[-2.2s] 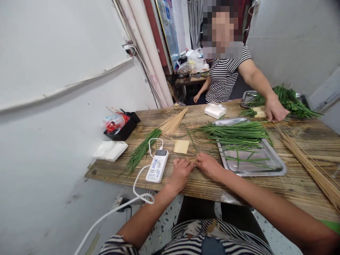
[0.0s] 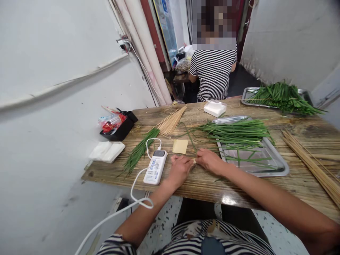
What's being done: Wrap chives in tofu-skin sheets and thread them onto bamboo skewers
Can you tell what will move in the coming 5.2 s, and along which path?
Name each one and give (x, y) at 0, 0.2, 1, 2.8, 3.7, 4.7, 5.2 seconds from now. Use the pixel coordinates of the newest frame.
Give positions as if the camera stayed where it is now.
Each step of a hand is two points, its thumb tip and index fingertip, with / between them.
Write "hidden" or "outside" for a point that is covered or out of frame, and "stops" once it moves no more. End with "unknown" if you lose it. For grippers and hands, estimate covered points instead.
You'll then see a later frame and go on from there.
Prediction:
bamboo skewer: hidden hidden hidden (257, 196) (211, 180) (210, 178) (210, 177)
right hand: (195, 162)/(201, 165) (195, 161)/(200, 164) (237, 151)/(233, 149) (284, 236)/(272, 212) (230, 206)/(219, 192) (227, 203)/(216, 191) (225, 198)/(214, 187)

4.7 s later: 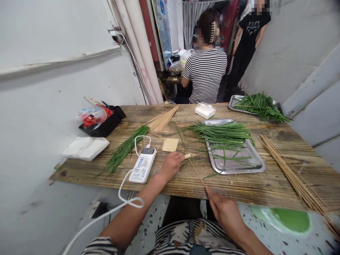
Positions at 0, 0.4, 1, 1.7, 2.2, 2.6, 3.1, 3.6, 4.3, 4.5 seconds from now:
tofu-skin roll filled with chives: (186, 157) (187, 157) (186, 157) (209, 155) (238, 152) stops
bamboo skewer: (199, 176) (198, 175) (195, 173) (221, 174) (255, 170) (261, 179) stops
square tofu-skin sheet: (170, 145) (170, 145) (170, 145) (170, 145) (171, 143) (171, 144) (176, 151) (184, 163) stops
left hand: (184, 160)/(188, 158) (184, 159)/(188, 158) (184, 159)/(189, 159) (210, 160)/(214, 158) (180, 148)/(184, 146) (162, 156)/(168, 146) (171, 158)/(172, 150) (182, 173)/(186, 169) stops
right hand: (213, 197)/(203, 187) (211, 193)/(202, 184) (204, 184)/(198, 178) (233, 188)/(224, 176) (255, 175)/(250, 169) (174, 151)/(175, 153) (180, 154)/(181, 158) (223, 145)/(222, 149) (243, 141)/(242, 143) (245, 136)/(246, 136)

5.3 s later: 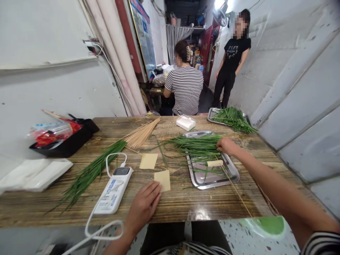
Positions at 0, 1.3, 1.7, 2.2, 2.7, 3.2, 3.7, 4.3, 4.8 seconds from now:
small bunch of chives: hidden hidden hidden hidden hidden hidden (217, 144) (208, 139) (206, 131)
left hand: (159, 194)/(163, 186) (158, 195)/(164, 187) (158, 195)/(164, 188) (158, 195)/(164, 188) (158, 195)/(164, 188) (161, 190)/(169, 182) (216, 149)/(218, 149) (209, 136)/(211, 141) (209, 131)/(208, 138)
right hand: (219, 149)/(219, 150) (219, 146)/(219, 146) (219, 148)/(220, 147) (220, 147)/(220, 147) (220, 147)/(221, 150) (226, 143)/(225, 145) (222, 148)/(221, 149) (217, 144)/(217, 146) (219, 148)/(218, 149)

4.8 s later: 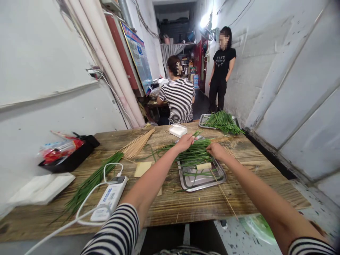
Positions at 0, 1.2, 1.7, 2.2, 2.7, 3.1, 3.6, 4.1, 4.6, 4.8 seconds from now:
small bunch of chives: (192, 136) (199, 140) (197, 138) (199, 138) (198, 139) (187, 153) (176, 159) (163, 156) (153, 160) (150, 175)
left hand: (194, 136)/(195, 143) (202, 142)/(200, 147) (198, 141)/(195, 145) (198, 136)/(198, 144) (198, 140)/(197, 148) (189, 154)/(187, 159) (174, 164)/(168, 170) (160, 156)/(167, 161) (151, 154)/(156, 161) (155, 174)/(152, 178)
right hand: (208, 151)/(207, 152) (202, 142)/(200, 141) (199, 141)/(199, 140) (199, 135)/(202, 138) (197, 135)/(199, 139) (190, 153)/(186, 147) (182, 160)/(185, 164) (166, 160)/(165, 163) (159, 168)/(155, 159) (155, 175)/(145, 167)

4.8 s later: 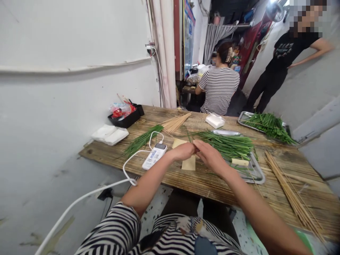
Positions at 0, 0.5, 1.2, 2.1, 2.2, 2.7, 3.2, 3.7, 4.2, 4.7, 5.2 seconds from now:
small bunch of chives: (194, 151) (188, 165) (188, 163) (188, 163) (188, 163) (189, 164) (189, 164) hidden hidden hidden hidden
left hand: (196, 152)/(194, 154) (190, 166)/(187, 171) (187, 162)/(189, 164) (184, 163)/(187, 166) (185, 163)/(187, 165) (184, 165)/(187, 166) (188, 171)/(188, 166) (186, 164)/(186, 167) (186, 162)/(188, 160) (188, 167)/(188, 167) (189, 165)/(188, 169)
right hand: (199, 153)/(193, 142) (190, 167)/(186, 167) (193, 164)/(189, 165) (191, 169)/(191, 166) (192, 170)/(191, 167) (193, 170)/(192, 170) (192, 167)/(193, 169) (191, 165)/(192, 168) (193, 163)/(194, 167) (194, 163)/(194, 167) (191, 167)/(192, 170)

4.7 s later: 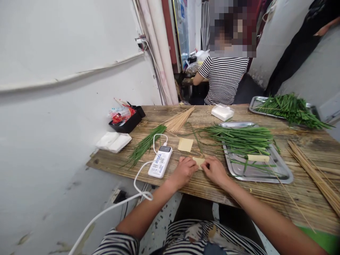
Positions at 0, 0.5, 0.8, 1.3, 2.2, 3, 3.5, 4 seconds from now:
left hand: (197, 169)/(198, 170) (199, 168)/(197, 171) (199, 167)/(198, 171) (197, 168)/(197, 170) (198, 164)/(197, 168) (198, 165)/(197, 167) (196, 163)/(197, 166) (196, 159)/(196, 164)

